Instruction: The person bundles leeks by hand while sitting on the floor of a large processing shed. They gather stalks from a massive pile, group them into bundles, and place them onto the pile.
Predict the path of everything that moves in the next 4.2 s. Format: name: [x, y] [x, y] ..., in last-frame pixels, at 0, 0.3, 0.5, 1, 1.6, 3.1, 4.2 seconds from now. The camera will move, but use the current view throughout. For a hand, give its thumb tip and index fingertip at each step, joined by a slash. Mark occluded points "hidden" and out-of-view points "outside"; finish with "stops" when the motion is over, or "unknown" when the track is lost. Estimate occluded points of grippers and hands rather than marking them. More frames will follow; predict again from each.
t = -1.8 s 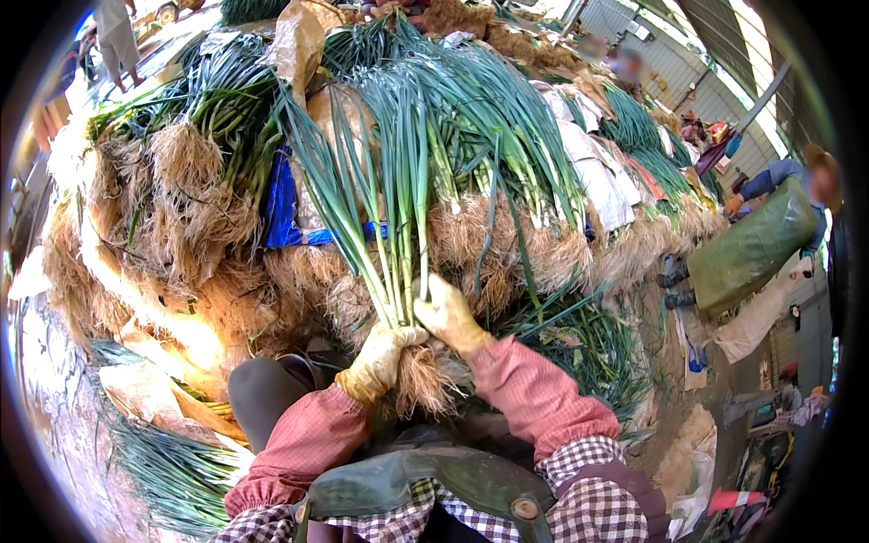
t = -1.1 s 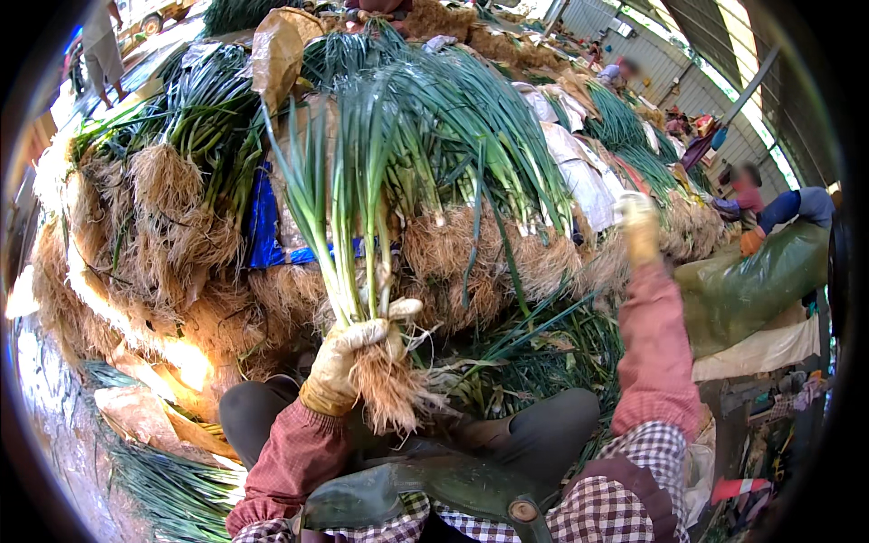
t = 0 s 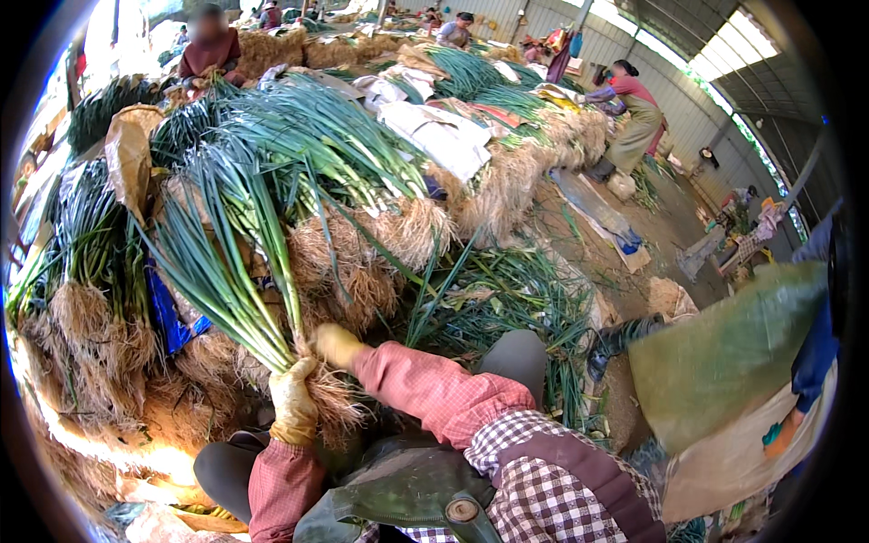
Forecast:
bunch of leeks: [247, 299] [245, 299] [250, 305] [249, 317] [256, 284] [246, 323] [236, 317]
left hand: [313, 358]/[306, 350] [300, 343]/[305, 334] [313, 350]/[317, 338] [311, 354]/[305, 346] [315, 362]/[310, 353] [314, 359]/[306, 353] [305, 367]/[302, 356]
right hand: [313, 346]/[314, 345] [339, 338]/[335, 343] [310, 324]/[299, 317] [367, 377]/[368, 377] [281, 296]/[290, 296] [315, 359]/[305, 351] [331, 300]/[327, 302]

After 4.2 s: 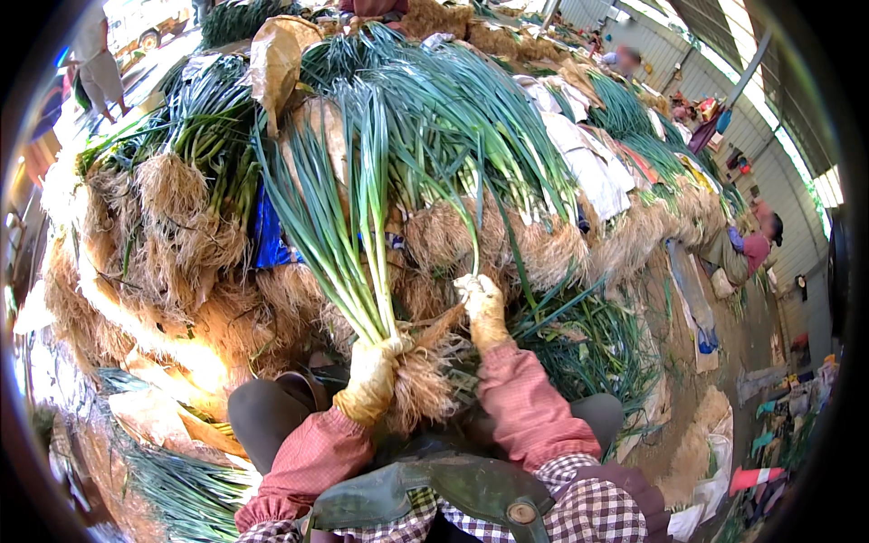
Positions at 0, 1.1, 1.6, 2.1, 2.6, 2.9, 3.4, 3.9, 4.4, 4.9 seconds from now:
bunch of leeks: [350, 265] [345, 264] [352, 265] [361, 268] [377, 264] [364, 277] [364, 275] [362, 267] [358, 273] [365, 265]
left hand: [401, 342]/[401, 330] [400, 328]/[396, 320] [399, 331]/[392, 324] [415, 340]/[410, 333] [406, 338]/[408, 335] [409, 348]/[408, 341] [411, 350]/[411, 340] [408, 337]/[412, 331] [410, 338]/[412, 331] [420, 336]/[421, 341]
right hand: [448, 286]/[444, 286] [409, 281]/[421, 282] [410, 330]/[417, 332] [423, 317]/[422, 321] [594, 309]/[587, 306] [445, 270]/[458, 268] [449, 257]/[456, 271] [428, 424]/[431, 414] [478, 337]/[492, 316] [424, 367]/[434, 367]

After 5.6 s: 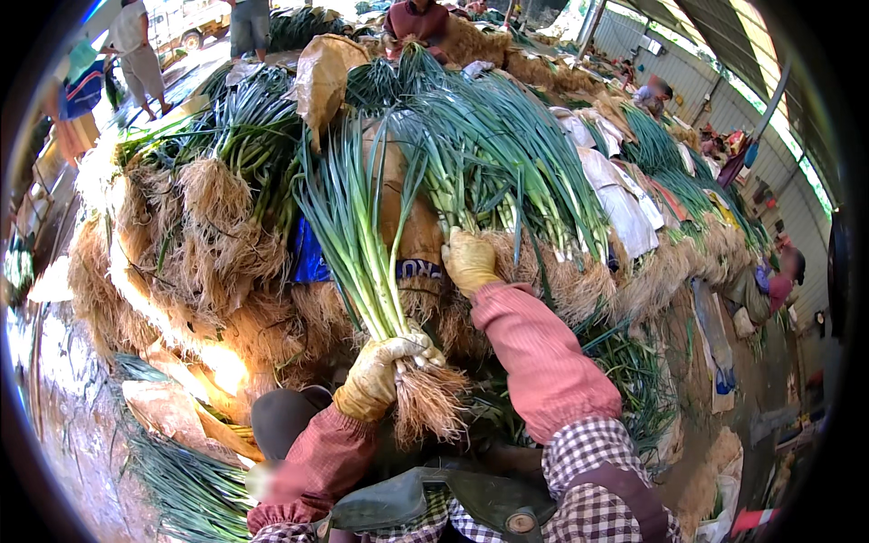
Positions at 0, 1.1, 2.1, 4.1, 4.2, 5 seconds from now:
bunch of leeks: [367, 258] [392, 289] [381, 284] [400, 290] [398, 291] [408, 295]
left hand: [417, 345]/[422, 341] [429, 355]/[432, 351] [432, 342]/[435, 337] [434, 357]/[436, 352] stops
right hand: [450, 244]/[452, 237] [491, 230]/[503, 221] [474, 344]/[486, 338] [465, 310]/[459, 297] [457, 299]/[451, 287] [455, 356]/[459, 351]

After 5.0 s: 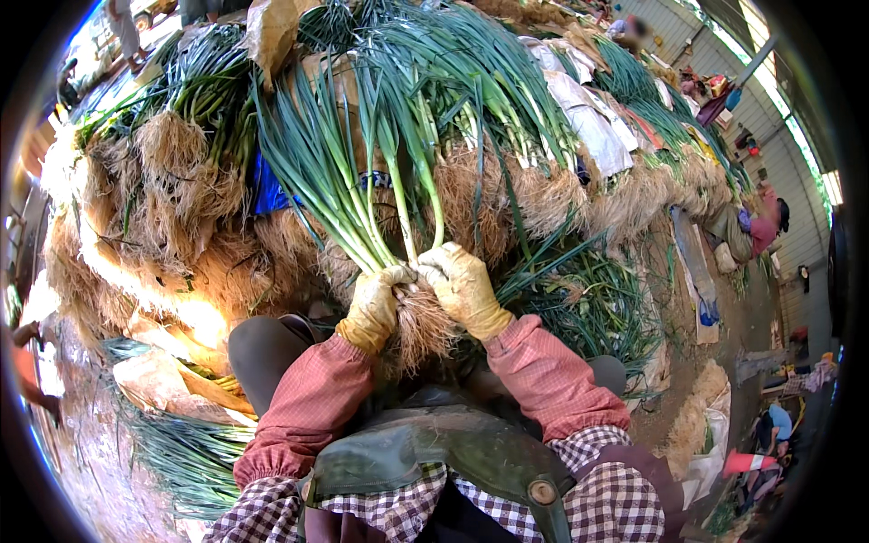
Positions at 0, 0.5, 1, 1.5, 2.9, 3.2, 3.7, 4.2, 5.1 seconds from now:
bunch of leeks: [369, 210] [373, 203] [336, 197] [322, 195] [366, 200] [365, 206] [365, 208] [363, 208] [367, 215]
left hand: [402, 271]/[411, 268] [419, 260]/[425, 261] [381, 278]/[387, 261] [381, 268]/[385, 247] [409, 269]/[412, 271] [406, 273]/[405, 270] [409, 281]/[413, 284] [403, 273]/[413, 272] [409, 290]/[419, 286]
right hand: [424, 269]/[427, 263] [417, 257]/[416, 247] [419, 211]/[414, 200] [429, 177]/[427, 181] [491, 281]/[505, 277] [407, 242]/[409, 247] [424, 204]/[434, 201] [481, 201]/[474, 211] [577, 200]/[564, 198]

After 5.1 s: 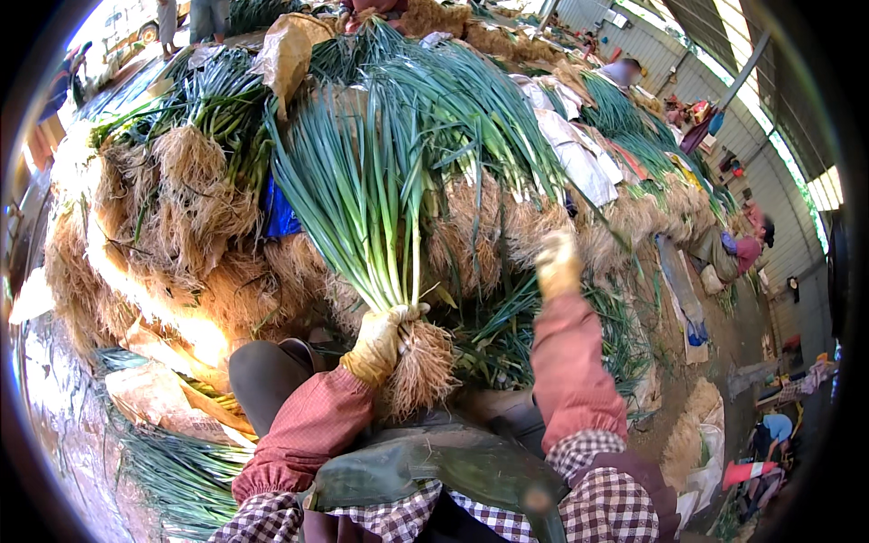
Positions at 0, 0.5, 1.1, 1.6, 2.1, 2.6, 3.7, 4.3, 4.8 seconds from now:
bunch of leeks: [373, 242] [351, 236] [372, 240] [364, 234] [346, 214] [379, 231] [355, 234] [363, 238] [363, 245]
left hand: [412, 313]/[420, 310] [400, 296]/[409, 290] [416, 300]/[420, 301] [403, 298]/[408, 299] [375, 275]/[382, 255] [418, 300]/[418, 297] [403, 296]/[406, 300] [414, 299]/[416, 299] [409, 303]/[408, 306]
right hand: [565, 229]/[552, 229] [420, 267]/[416, 269] [439, 257]/[436, 255] [416, 295]/[414, 298] [612, 299]/[607, 296] [410, 341]/[410, 335] [410, 248]/[409, 260] [420, 299]/[409, 299] [413, 301]/[404, 306]

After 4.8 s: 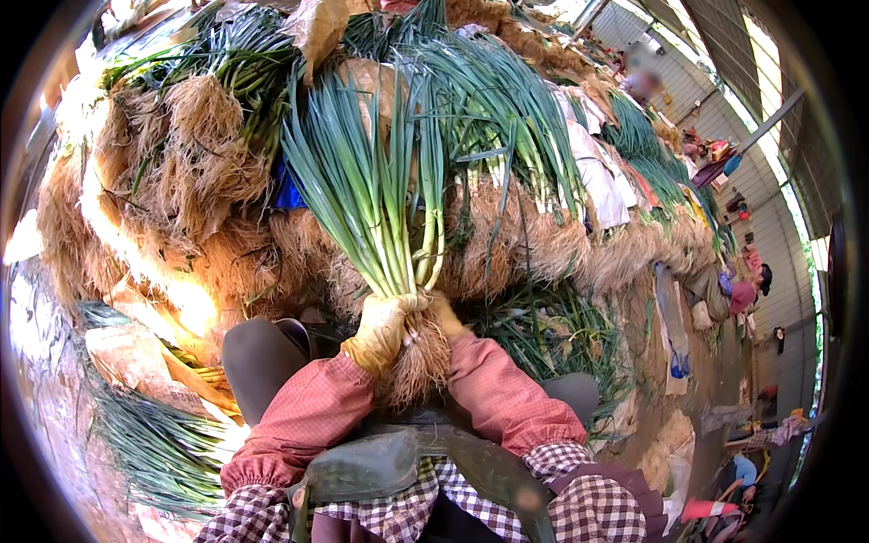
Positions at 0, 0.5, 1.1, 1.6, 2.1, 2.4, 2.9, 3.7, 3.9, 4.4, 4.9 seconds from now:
bunch of leeks: [380, 231] [376, 225] [373, 228] [367, 235] [379, 231] [371, 231] [383, 234] [390, 220] [390, 216] [407, 211] [419, 226]
single leek stalk: hidden hidden hidden hidden hidden hidden hidden [490, 194] [425, 203] hidden hidden
small handful of leeks: hidden hidden hidden hidden hidden hidden hidden hidden [565, 170] [575, 145] [526, 227]
left hand: [421, 300]/[420, 302] [417, 298]/[416, 301] [404, 294]/[403, 292] [405, 299]/[405, 295] [417, 296]/[423, 292] [414, 296]/[421, 294] [426, 315]/[432, 311] [418, 300]/[425, 284] [418, 304]/[421, 295] [432, 299]/[440, 288] [447, 296]/[457, 285]
right hand: [421, 296]/[410, 300] [434, 263]/[427, 248] [542, 230]/[515, 210] [444, 290]/[457, 242] [598, 260]/[599, 265] [506, 293]/[505, 281] [440, 260]/[438, 258] [477, 253]/[464, 256] [421, 270]/[417, 274] [583, 193]/[584, 196] [498, 281]/[492, 277]

